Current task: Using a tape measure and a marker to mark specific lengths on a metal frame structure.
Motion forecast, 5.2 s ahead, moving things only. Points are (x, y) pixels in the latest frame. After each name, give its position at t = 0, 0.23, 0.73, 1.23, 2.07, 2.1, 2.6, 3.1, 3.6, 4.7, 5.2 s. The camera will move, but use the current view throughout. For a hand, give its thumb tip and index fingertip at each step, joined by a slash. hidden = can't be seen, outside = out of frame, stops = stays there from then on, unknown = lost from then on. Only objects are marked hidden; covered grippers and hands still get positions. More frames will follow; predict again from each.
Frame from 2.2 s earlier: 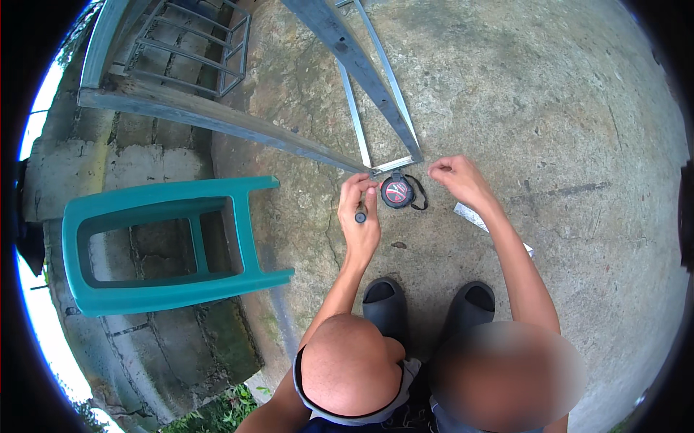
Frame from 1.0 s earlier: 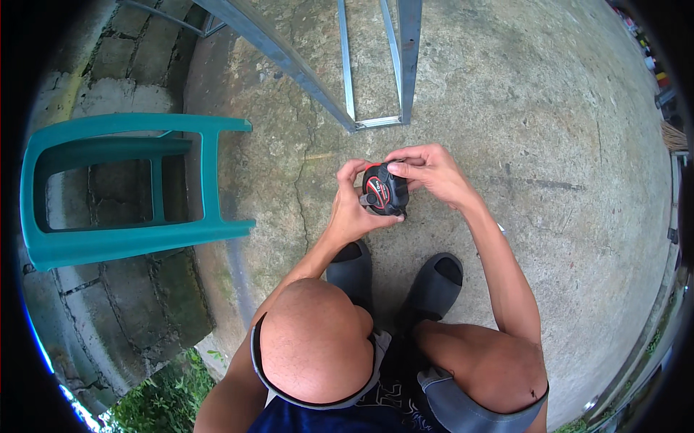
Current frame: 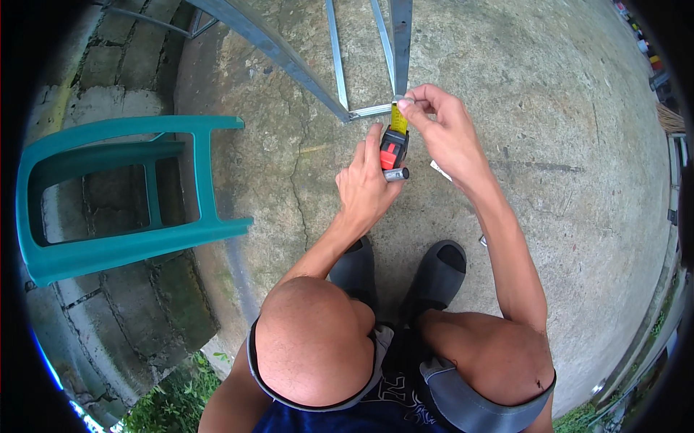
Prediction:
black and red tape measure: (393, 149) (399, 144) (403, 165) (396, 187) (393, 185) (391, 185) (389, 121) (380, 114) (405, 73) (399, 137) (401, 140)
silver marker with black tip: (397, 174) (407, 160) (412, 179) (390, 156) (375, 120) (374, 119) (363, 114) (356, 117) (376, 94) (368, 84) (360, 80)
left hand: (401, 169)/(381, 130) (406, 166)/(389, 123) (410, 187)/(396, 149) (414, 155)/(401, 137) (412, 115)/(414, 116) (410, 114)/(412, 114) (390, 110)/(397, 105) (388, 116)/(394, 114) (411, 87)/(413, 88) (402, 74)/(405, 74) (400, 74)/(388, 65)
right hand: (397, 108)/(404, 109) (392, 101)/(402, 96) (410, 101)/(413, 93) (421, 75)/(424, 64) (412, 82)/(415, 72) (411, 84)/(414, 74) (405, 140)/(402, 128) (384, 144)/(382, 132) (418, 41)/(445, 8) (412, 35)/(420, 14) (404, 35)/(406, 2)

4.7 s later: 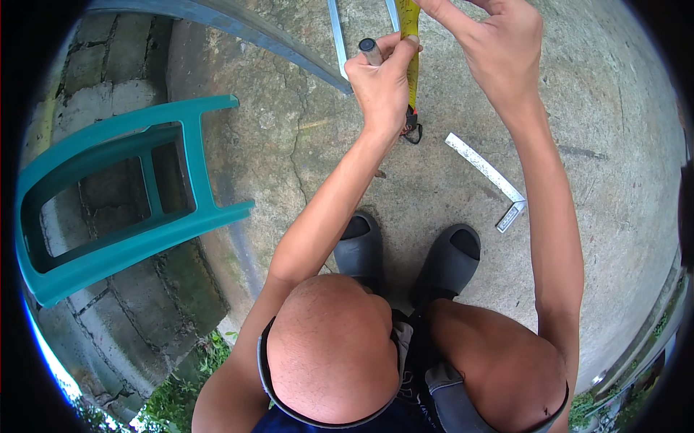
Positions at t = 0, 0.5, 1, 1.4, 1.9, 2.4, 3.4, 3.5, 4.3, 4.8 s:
black and red tape measure: (410, 119) (411, 121) (406, 121) (402, 123) (404, 123) (398, 119) (364, 16) (366, 21) (414, 126) (411, 136)
silver marker with black tip: (371, 52) (361, 48) (352, 50) (350, 46) (352, 41) (350, 37) (341, 49) (334, 49) (379, 178) (434, 88)
left hand: (412, 40)/(415, 40) (410, 40)/(395, 29) (403, 39)/(384, 24) (398, 37)/(386, 18) (397, 28)/(392, 23) (395, 31)/(392, 27) (391, 35)/(386, 35) (380, 37)/(377, 38) (390, 93)/(393, 87) (371, 40)/(367, 50)
right hand: outside outside outside outside outside (421, 63)/(432, 35) (370, 43)/(357, 46) (373, 45)/(359, 49) (390, 153)/(383, 161) (407, 101)/(423, 85)

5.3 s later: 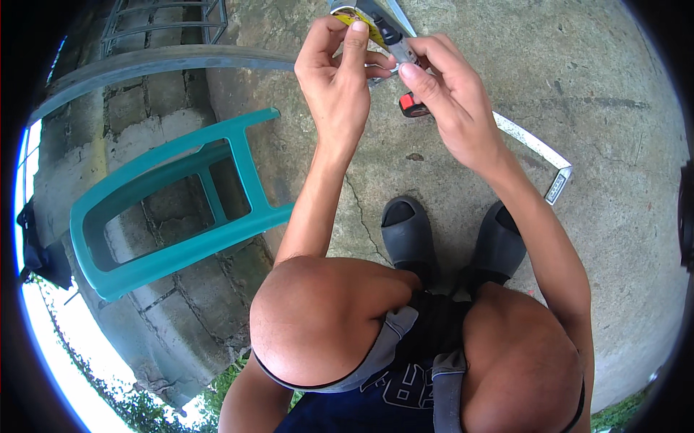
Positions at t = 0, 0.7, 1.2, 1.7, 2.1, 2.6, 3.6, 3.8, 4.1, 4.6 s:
black and red tape measure: (413, 105) (403, 46) (421, 104) (431, 112) (407, 117) (404, 107) (444, 138) (436, 137) (428, 145) (419, 134)
silver marker with black tip: (399, 48) (403, 98) (433, 136) (419, 124) (373, 115) (392, 124) (434, 136) (410, 131) (385, 43) (369, 56)
left hand: (360, 26)/(363, 34) (390, 53)/(403, 50) (443, 120)/(419, 94) (408, 95)/(427, 115) (384, 130)/(374, 97) (388, 150)/(409, 141) (475, 139)/(448, 139) (460, 116)/(431, 117) (440, 39)/(425, 35) (406, 32)/(397, 34)
right hand: (404, 69)/(401, 52) (419, 74)/(414, 64) (425, 44)/(412, 39) (433, 24)/(425, 18) (431, 20)/(422, 16) (427, 10)/(410, 10) (408, 11)/(403, 2) (414, 9)/outside (424, 9)/outside (418, 28)/(405, 10)

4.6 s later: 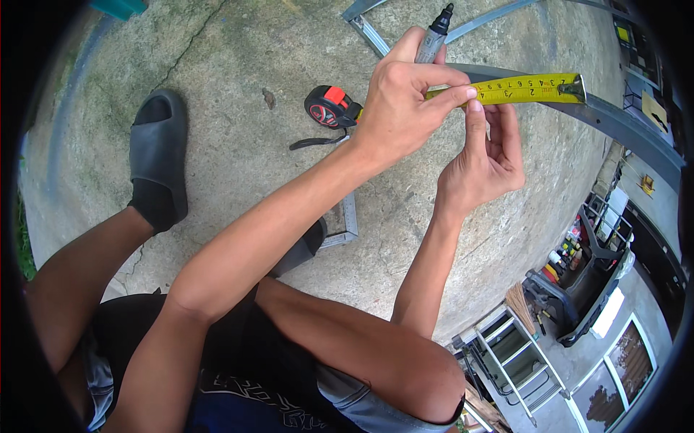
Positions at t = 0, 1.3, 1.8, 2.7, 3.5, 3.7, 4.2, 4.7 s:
black and red tape measure: (330, 107) (340, 102) (332, 98) (334, 97) (349, 106) (347, 87) (493, 65) (404, 94)
silver marker with black tip: (433, 40) (452, 35) (413, 41) (431, 80) (314, 100) (311, 94) (431, 59) (452, 56)
left hand: (473, 96)/(467, 80) (485, 94)/(482, 80) (438, 82)/(457, 56) (456, 99)/(453, 74) (324, 126)/(319, 100) (330, 109)/(321, 93) (469, 80)/(478, 44) (457, 54)/(490, 54)
right hand: (475, 104)/(493, 93) (497, 101)/(497, 92) (497, 100)/(498, 93) (496, 103)/(496, 95) (463, 79)/(468, 75) (462, 73)/(471, 68) (456, 75)/(468, 70) (457, 74)/(479, 75)

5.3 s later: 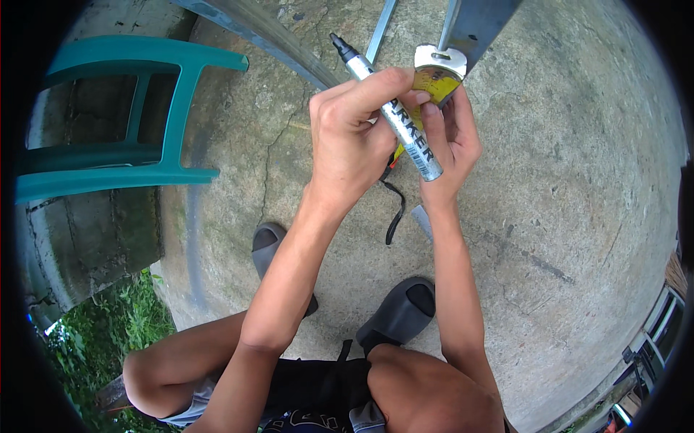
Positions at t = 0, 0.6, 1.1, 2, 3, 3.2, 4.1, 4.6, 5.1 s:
black and red tape measure: (389, 165) (391, 157) (391, 160) (396, 160) (400, 156) (395, 156) (366, 147) stops
silver marker with black tip: (391, 110) (392, 98) (395, 99) (395, 102) (394, 108) (407, 110) (407, 200) (422, 184) (420, 178)
left hand: (401, 100)/(413, 80) (418, 86)/(411, 73) (420, 82)/(413, 74) (419, 85)/(411, 78) (420, 88)/(412, 73) (429, 80)/(417, 64) (450, 165)/(420, 138) (464, 139)/(428, 114) (455, 134)/(422, 117)
right hand: (423, 105)/(444, 74) (427, 95)/(436, 75) (427, 92)/(436, 71) (427, 95)/(438, 73) (425, 96)/(438, 70) (426, 93)/(440, 66) (421, 126)/(438, 90) (444, 138)/(440, 93) (405, 126)/(424, 107)

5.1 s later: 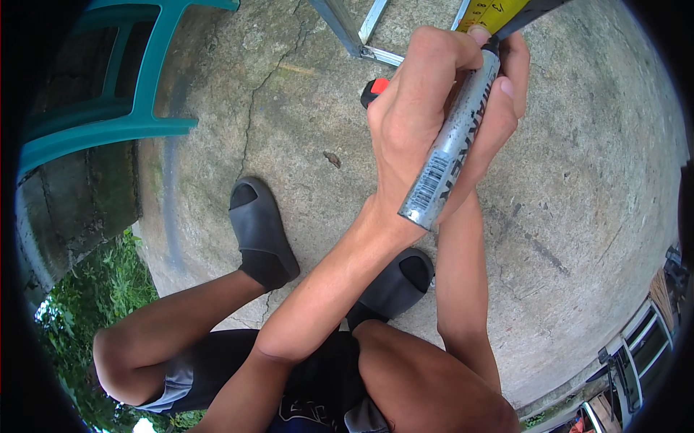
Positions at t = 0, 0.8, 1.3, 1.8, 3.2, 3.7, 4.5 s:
black and red tape measure: (374, 92) (351, 104) (351, 104) (351, 104) (351, 104) (367, 103) (414, 128)
silver marker with black tip: (452, 135) (448, 130) (444, 129) (460, 141) (397, 89) (351, 89) (411, 150)
left hand: (503, 88)/(466, 57) (495, 84)/(457, 54) (498, 87)/(466, 56) (498, 90)/(482, 78) (440, 58)/(421, 60) (367, 100)/(336, 88) (410, 158)/(396, 122)
right hand: (426, 73)/(456, 53) (481, 42)/(482, 21) (470, 37)/(483, 22) (505, 66)/(505, 53) (472, 200)/(461, 201) (426, 150)/(428, 151) (417, 116)/(426, 107)

